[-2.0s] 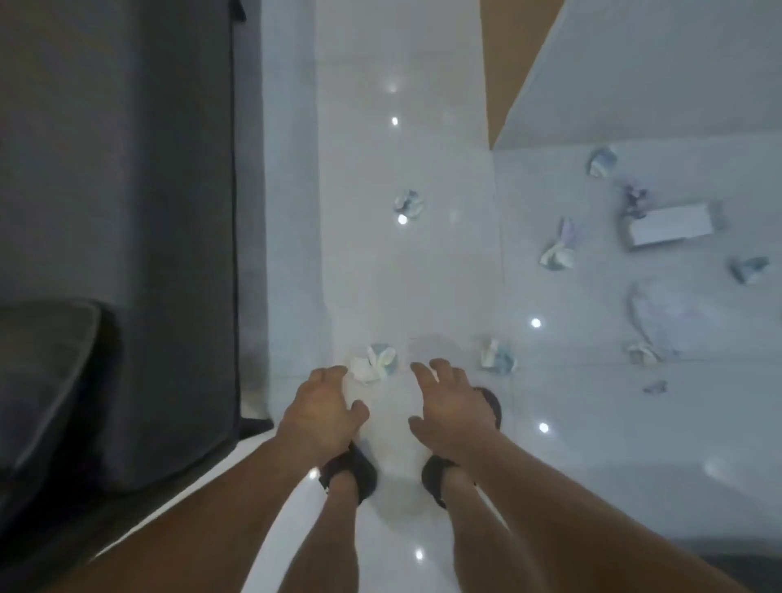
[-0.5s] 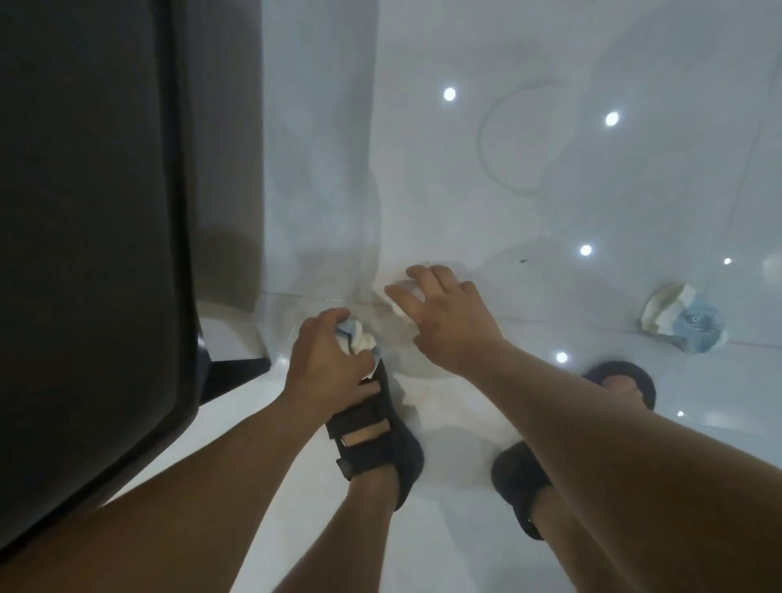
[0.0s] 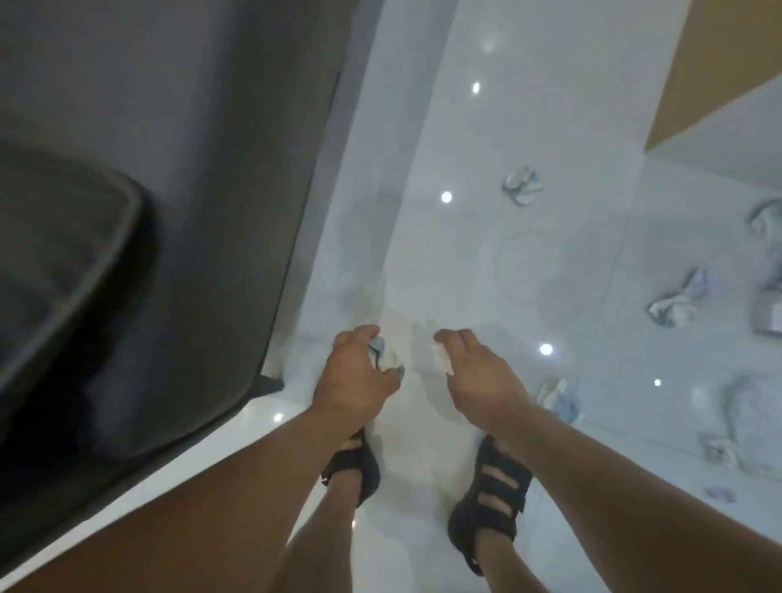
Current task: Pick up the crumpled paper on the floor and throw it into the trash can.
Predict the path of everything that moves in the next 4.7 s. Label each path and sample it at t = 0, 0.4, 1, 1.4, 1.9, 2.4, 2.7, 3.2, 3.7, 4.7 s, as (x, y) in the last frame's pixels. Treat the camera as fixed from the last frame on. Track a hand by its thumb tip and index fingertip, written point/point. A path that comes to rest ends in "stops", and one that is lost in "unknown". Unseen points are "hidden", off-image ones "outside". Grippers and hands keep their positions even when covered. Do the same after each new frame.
crumpled blue and white paper cup: (381, 355) (187, 580) hidden hidden hidden hidden hidden hidden hidden outside
small white paper wad: (445, 357) outside hidden hidden hidden hidden hidden hidden hidden outside
right hand: (456, 373)/(435, 337) outside/(484, 420) unknown

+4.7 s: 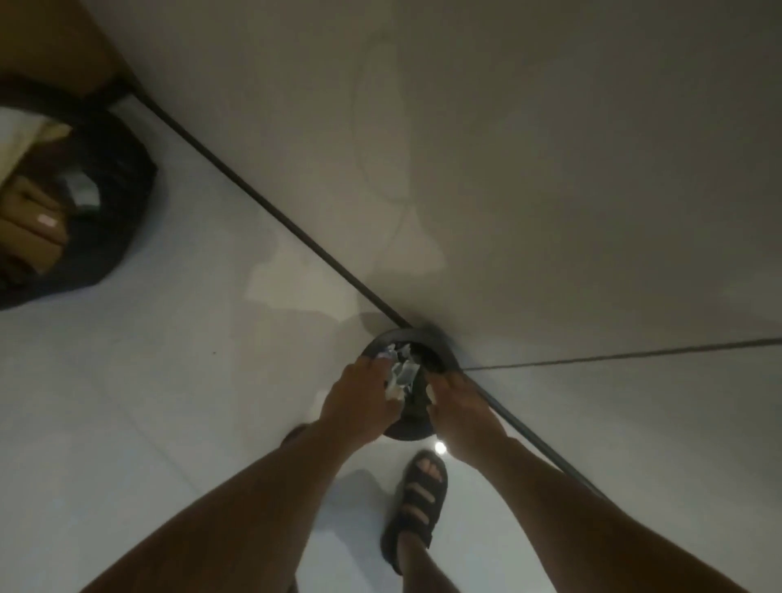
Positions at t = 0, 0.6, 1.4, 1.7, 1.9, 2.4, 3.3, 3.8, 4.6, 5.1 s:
left hand: (403, 396)/(391, 355) (380, 418)/(376, 376) outside/(624, 545) unknown
right hand: (431, 410)/(429, 376) (417, 385)/(426, 360) outside unknown

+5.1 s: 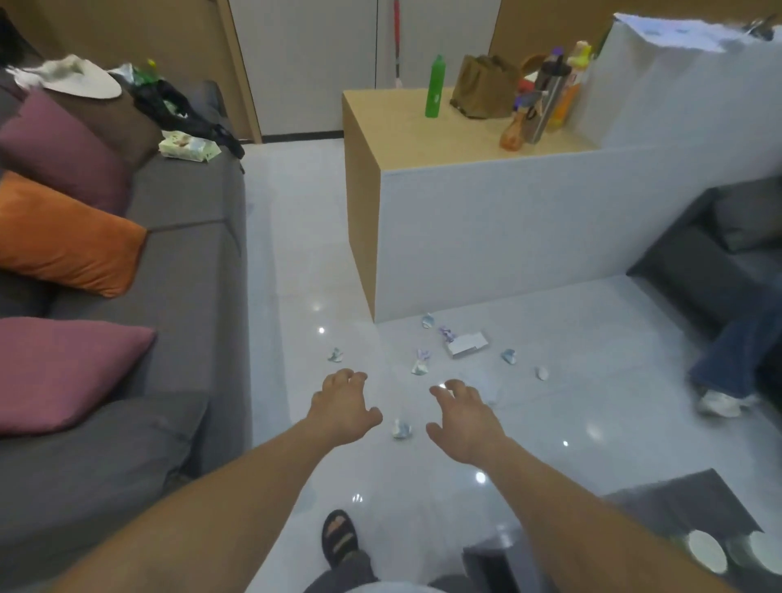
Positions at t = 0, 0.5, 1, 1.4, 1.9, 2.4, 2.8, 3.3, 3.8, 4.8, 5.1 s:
crumpled blue and white paper cup: (402, 430) (402, 430) (402, 430) (398, 433) (360, 377) (318, 379) (317, 379) (281, 350) (206, 319) outside outside
crumpled blue and white paper cup: (336, 356) (336, 356) (336, 356) (336, 356) (336, 356) (336, 356) (333, 363) (309, 343) (243, 298) outside outside
left hand: (378, 408)/(361, 371) (400, 327)/(386, 312) (393, 375)/(382, 369) (380, 421)/(372, 417) (363, 370)/(359, 375) (317, 377)/(312, 378) (318, 375)/(314, 378) (282, 349)/(282, 352) (209, 315)/(200, 321) outside outside
right hand: (428, 420)/(433, 385) (432, 351)/(432, 333) (404, 400)/(406, 384) (404, 435)/(401, 424) (361, 388)/(358, 374) (335, 364)/(331, 347) (338, 364)/(328, 362) (312, 347)/(301, 341) (253, 304)/(231, 301) outside outside

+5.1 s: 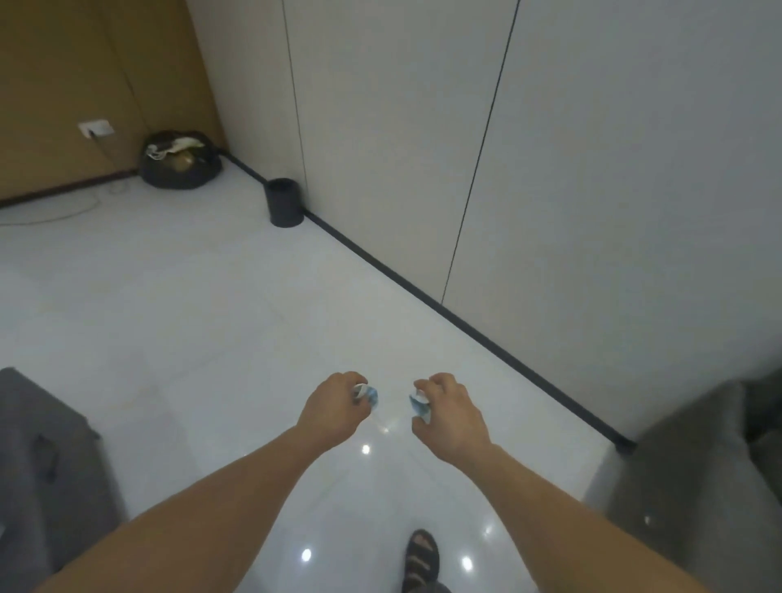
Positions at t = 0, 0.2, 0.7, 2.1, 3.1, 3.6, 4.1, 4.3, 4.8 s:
crumpled blue and white paper cup: (365, 394) (339, 329) (266, 257) (209, 120) (268, 156) (277, 187) hidden hidden hidden
crumpled blue and white paper cup: (420, 405) (395, 344) (324, 261) (237, 129) (279, 163) (284, 191) hidden hidden hidden
left hand: (371, 396)/(363, 402) (344, 330)/(338, 338) (268, 256)/(266, 260) (211, 118)/(209, 122) (267, 154)/(268, 156) (276, 188)/(278, 185) (263, 151)/(265, 148) (257, 127)/(262, 124) (262, 102)/(272, 101)
right hand: (415, 414)/(416, 380) (392, 350)/(389, 324) (321, 262)/(317, 247) (233, 127)/(232, 121) (275, 159)/(277, 158) (279, 189)/(283, 184) (271, 155)/(276, 153) (263, 131)/(271, 129) (263, 104)/(276, 101)

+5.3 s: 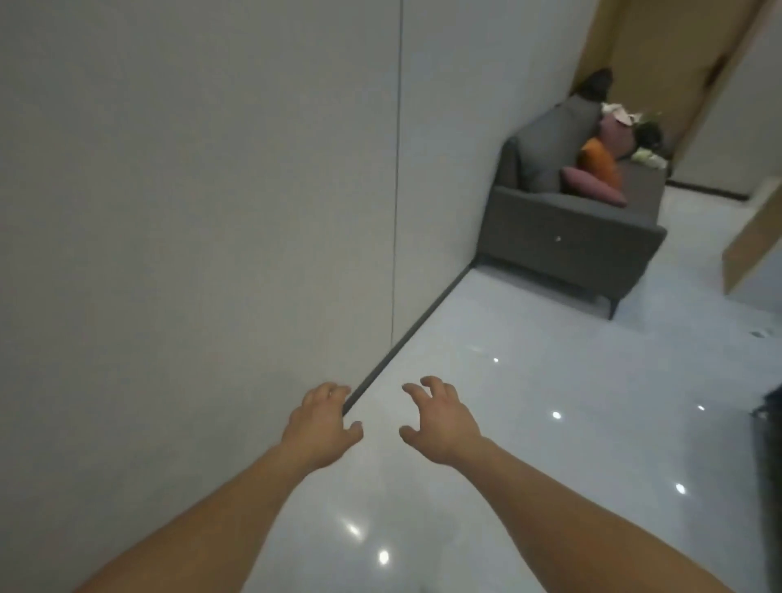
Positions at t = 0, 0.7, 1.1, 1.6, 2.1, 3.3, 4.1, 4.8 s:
left hand: (361, 419)/(346, 384) (548, 307)/(545, 288) (641, 284)/(638, 269) (722, 258)/(716, 248) (766, 226)/(763, 220) outside outside outside
right hand: (402, 426)/(406, 382) (576, 334)/(592, 316) (664, 311)/(683, 299) (744, 280)/(763, 270) outside outside outside outside

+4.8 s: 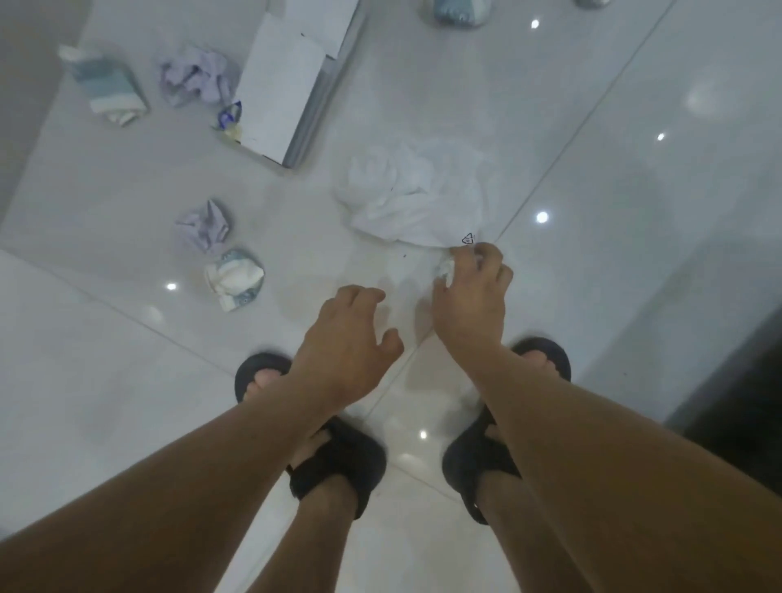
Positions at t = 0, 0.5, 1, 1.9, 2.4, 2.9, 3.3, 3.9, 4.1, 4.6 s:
crumpled white tissue: (450, 267) (413, 303) (370, 327) (298, 308) hidden hidden hidden hidden hidden hidden
thin white plastic bag: (415, 193) (415, 193) (415, 193) (429, 271) hidden hidden hidden hidden hidden hidden
left hand: (394, 324)/(379, 284) (407, 354)/(392, 246) (373, 339)/(373, 283) (286, 332)/(286, 249) unknown
right hand: (445, 281)/(455, 251) (385, 313)/(388, 274) (362, 291)/(374, 252) (464, 253)/(436, 230) unknown

